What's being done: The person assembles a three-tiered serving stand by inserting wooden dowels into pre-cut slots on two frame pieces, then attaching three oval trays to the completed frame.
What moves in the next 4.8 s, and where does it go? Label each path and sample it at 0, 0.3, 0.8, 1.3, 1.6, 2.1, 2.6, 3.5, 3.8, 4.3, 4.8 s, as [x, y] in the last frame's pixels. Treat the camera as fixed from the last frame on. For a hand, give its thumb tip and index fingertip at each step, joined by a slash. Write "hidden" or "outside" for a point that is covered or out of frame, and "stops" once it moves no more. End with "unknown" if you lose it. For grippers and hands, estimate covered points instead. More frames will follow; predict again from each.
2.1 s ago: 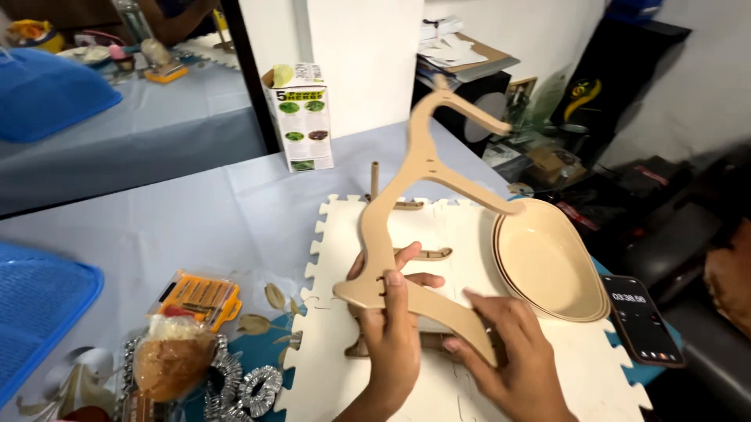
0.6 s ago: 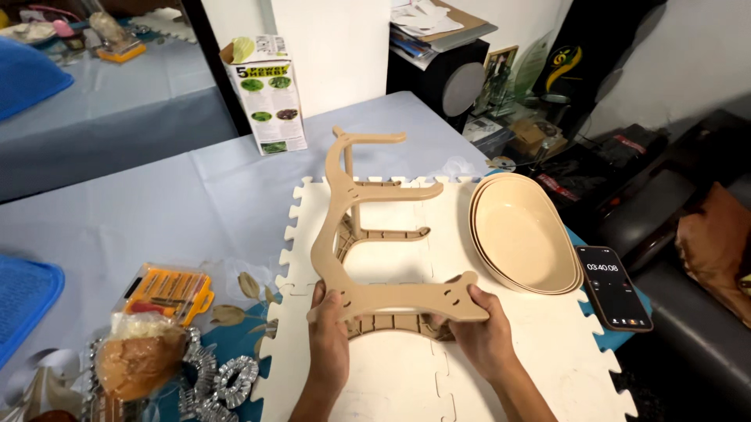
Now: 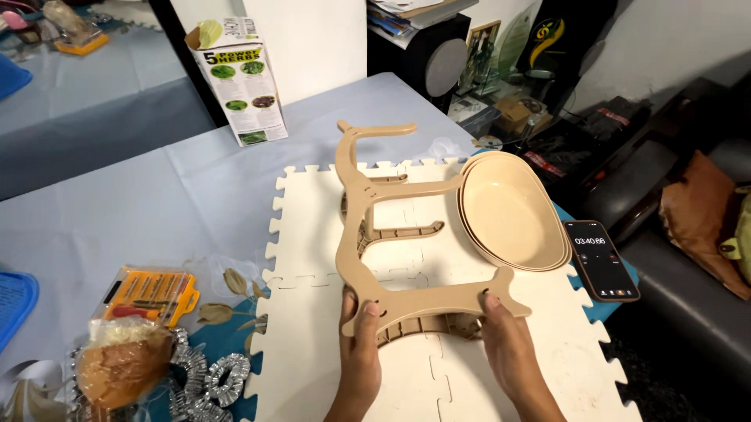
left hand: [372, 304]/[372, 274] [373, 303]/[377, 291] [369, 296]/[378, 293] [374, 309]/[330, 274] [457, 327]/[413, 260] [448, 321]/[411, 249] [402, 307]/[381, 289] [382, 330]/[328, 294] [386, 318]/[363, 300] [378, 312]/[382, 303] [366, 317]/[376, 294]
right hand: [491, 298]/[470, 291] [503, 286]/[471, 291] [493, 283]/[465, 293] [491, 285]/[483, 262] [487, 278]/[485, 255] [449, 271]/[450, 274] [488, 207]/[490, 261] [413, 297]/[416, 292] [383, 324]/[371, 297] [383, 318]/[386, 288] [346, 247]/[343, 265]

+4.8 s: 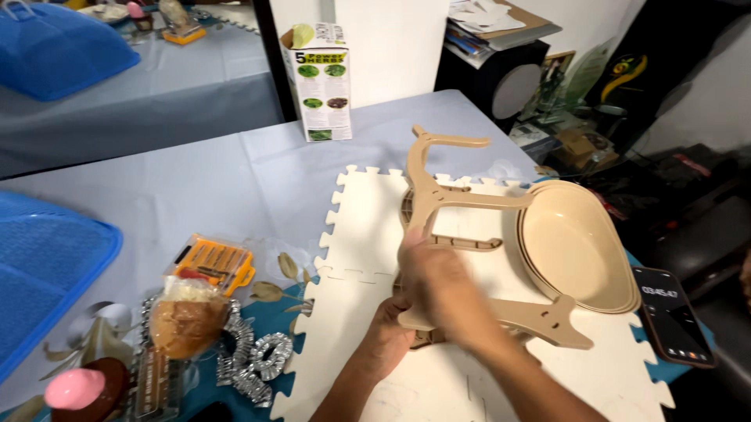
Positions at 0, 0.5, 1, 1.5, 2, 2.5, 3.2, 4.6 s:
tan branched side frame, smooth face: [424, 209] [419, 213] [416, 209] [420, 217] [414, 251] [400, 258] [446, 291] [456, 313]
tan ribbed side frame with dowels: [434, 240] [434, 240] [434, 240] [429, 240] [425, 274] [391, 282] [442, 322] [443, 344]
left hand: [417, 322]/[428, 302] [406, 305]/[424, 301] [397, 299]/[408, 298] [429, 317]/[422, 280] [427, 311]/[417, 294] [417, 309]/[410, 298] [428, 307]/[421, 293] [443, 319]/[443, 298]
right hand: [427, 248]/[413, 265] [393, 237]/[409, 286] [454, 326]/[457, 359] [423, 369]/[433, 321] [429, 387]/[429, 350] [455, 387]/[446, 355] [531, 301]/[534, 292] [451, 343]/[443, 287]

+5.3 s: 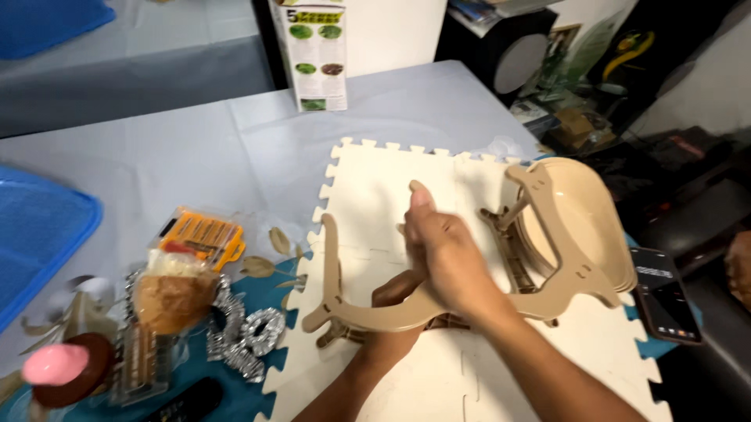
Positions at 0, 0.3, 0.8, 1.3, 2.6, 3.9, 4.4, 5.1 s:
tan branched side frame, smooth face: [452, 300] [446, 297] [447, 296] [455, 292] [482, 222] [533, 224] stops
tan ribbed side frame with dowels: [446, 321] [440, 318] [432, 318] [440, 320] [456, 255] [506, 260] [504, 263] [497, 251]
left hand: [438, 296]/[434, 289] [438, 291]/[435, 282] [438, 291]/[435, 278] [412, 340]/[399, 316] [438, 332]/[432, 321] [510, 341]/[508, 307] [513, 344]/[515, 334] [514, 343]/[509, 334]
right hand: [420, 188]/[426, 245] [424, 193]/[432, 248] [435, 238]/[441, 281] [475, 345]/[488, 311] [426, 366]/[427, 325] [523, 360]/[532, 332] [728, 297]/[677, 344] [523, 256]/[533, 310]

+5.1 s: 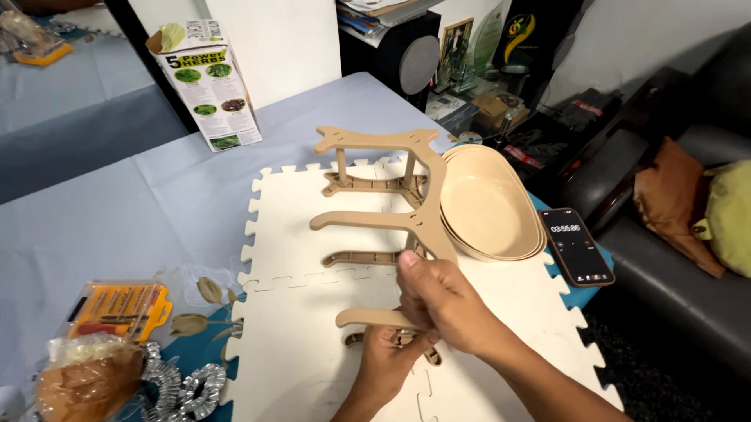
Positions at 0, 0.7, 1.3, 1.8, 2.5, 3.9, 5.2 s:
tan branched side frame, smooth face: [429, 217] [426, 217] [413, 211] [375, 176] [339, 198] [326, 181] [328, 171]
tan ribbed side frame with dowels: [407, 249] [406, 258] [403, 254] [440, 188] [435, 198] [425, 194] [429, 181]
left hand: [437, 332]/[433, 324] [432, 334]/[432, 330] [435, 343]/[424, 328] [422, 327]/[394, 289] [354, 289]/[349, 268] [324, 269]/[313, 233] [331, 270]/[317, 232]
right hand: [405, 252]/[427, 299] [485, 294]/[473, 327] [441, 299]/[442, 281] [442, 222]/[432, 237] [417, 259]/[419, 239] [343, 305]/[342, 290] [363, 259]/[360, 224]

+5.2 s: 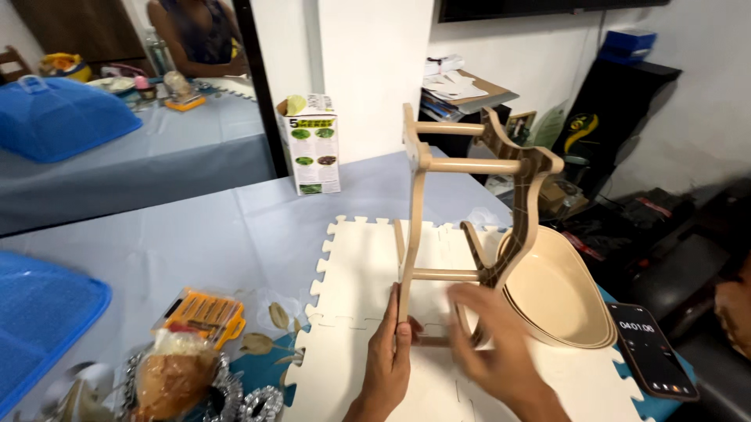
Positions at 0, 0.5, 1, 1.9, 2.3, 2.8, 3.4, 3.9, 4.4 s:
tan branched side frame, smooth face: [414, 234] [410, 240] [425, 218] [413, 272] [413, 266] [407, 266] [405, 265] [411, 248] [427, 206]
tan ribbed side frame with dowels: [507, 258] [513, 253] [554, 220] [477, 280] [474, 275] [467, 271] [467, 273] [473, 256] [490, 210]
left hand: [406, 324]/[395, 286] [404, 316]/[392, 283] [385, 317]/[407, 267] [428, 342]/[422, 327] [423, 331]/[424, 336] [418, 353]/[430, 327] [395, 318]/[415, 342] [393, 316]/[409, 312] [424, 313]/[429, 281]
right hand: [446, 318]/[450, 286] [498, 237]/[490, 241] [514, 291]/[510, 286] [475, 409]/[472, 390] [430, 376]/[437, 355] [424, 362]/[440, 366] [539, 365]/[534, 337] [541, 336]/[527, 297] [497, 331]/[500, 300]

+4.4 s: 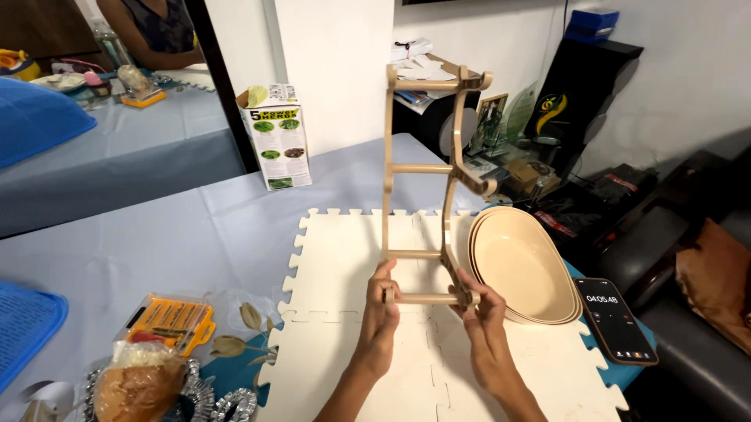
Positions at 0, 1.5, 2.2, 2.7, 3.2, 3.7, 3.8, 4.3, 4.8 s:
tan branched side frame, smooth face: [388, 188] [394, 208] [389, 203] stops
tan ribbed side frame with dowels: [453, 188] [465, 205] [463, 198] stops
beige oval tray: [524, 265] [524, 265] [516, 312] [430, 294] [425, 283] [430, 278] [433, 278] [488, 334] [517, 310]
beige oval tray: [521, 268] [521, 268] [510, 317] [428, 298] [423, 288] [425, 291] [424, 294] [441, 247] [441, 247]
left hand: [393, 296]/[398, 263] [425, 318]/[414, 321] [421, 319]/[398, 280] [355, 293]/[347, 264] [357, 288]/[346, 257] [344, 287]/[340, 259] [344, 288]/[338, 261] [358, 299]/[326, 271] [359, 325]/[375, 296]
right hand: [468, 308]/[469, 278] [454, 297]/[464, 274] [517, 367]/[524, 351] [464, 354]/[458, 337] [447, 336]/[448, 323] [449, 326]/[447, 323] [463, 317]/[462, 317] [562, 357]/[584, 368] [608, 326]/[613, 330]

